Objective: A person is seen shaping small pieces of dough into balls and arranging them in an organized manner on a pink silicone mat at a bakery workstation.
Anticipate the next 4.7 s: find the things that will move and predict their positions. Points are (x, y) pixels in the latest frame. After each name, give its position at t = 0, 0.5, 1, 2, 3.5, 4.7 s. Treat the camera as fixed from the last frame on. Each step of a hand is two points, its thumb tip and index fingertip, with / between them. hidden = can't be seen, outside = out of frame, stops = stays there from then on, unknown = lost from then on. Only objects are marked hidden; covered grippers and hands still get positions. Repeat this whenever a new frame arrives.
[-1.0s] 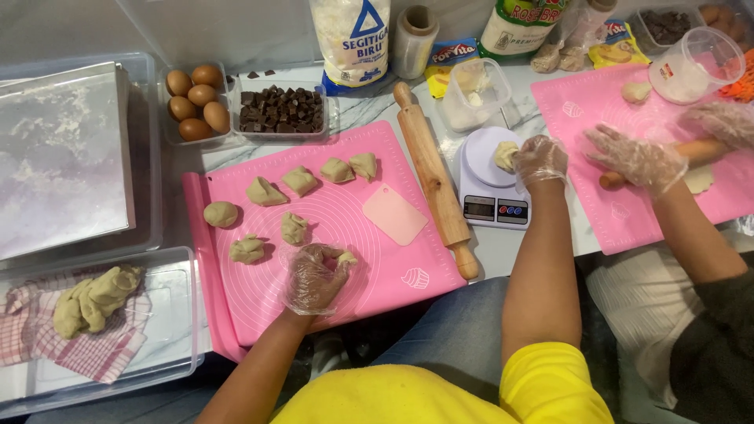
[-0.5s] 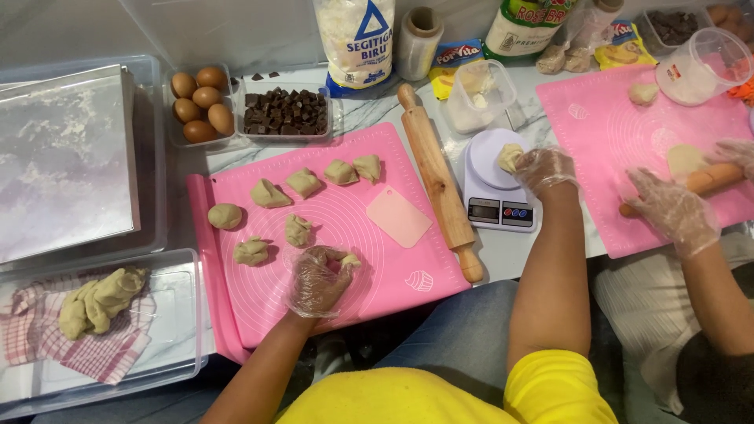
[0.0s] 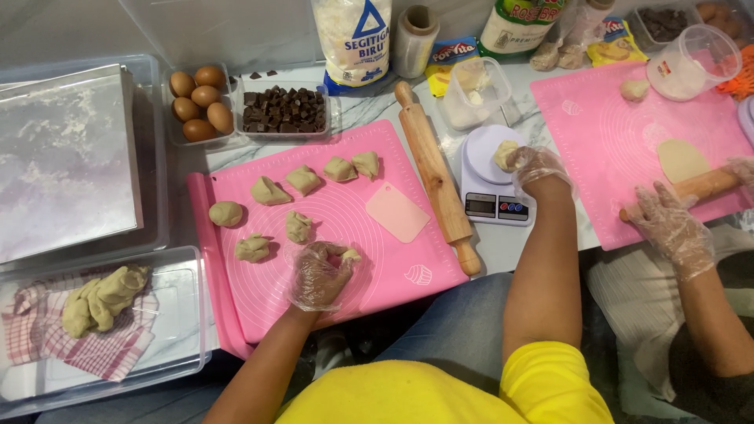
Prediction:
right hand: (513, 165)/(512, 166) (537, 155)/(545, 138) (400, 201)/(382, 195) (509, 155)/(519, 150) (541, 141)/(535, 139) (509, 145)/(515, 146)

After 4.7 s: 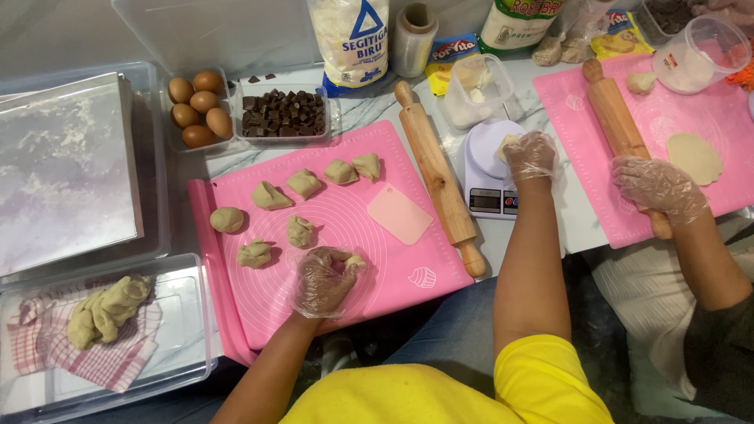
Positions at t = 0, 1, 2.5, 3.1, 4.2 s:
small scrap of dough: (355, 263) (354, 263) (340, 246) (350, 254) (320, 239)
left hand: (355, 262)/(347, 255) (357, 262)/(349, 255) (336, 256)/(327, 248) (359, 267)/(352, 246) (324, 248)/(312, 229)
right hand: (514, 141)/(521, 142) (544, 144)/(536, 139) (345, 233)/(338, 225) (352, 231)/(350, 224) (344, 229)/(345, 203)

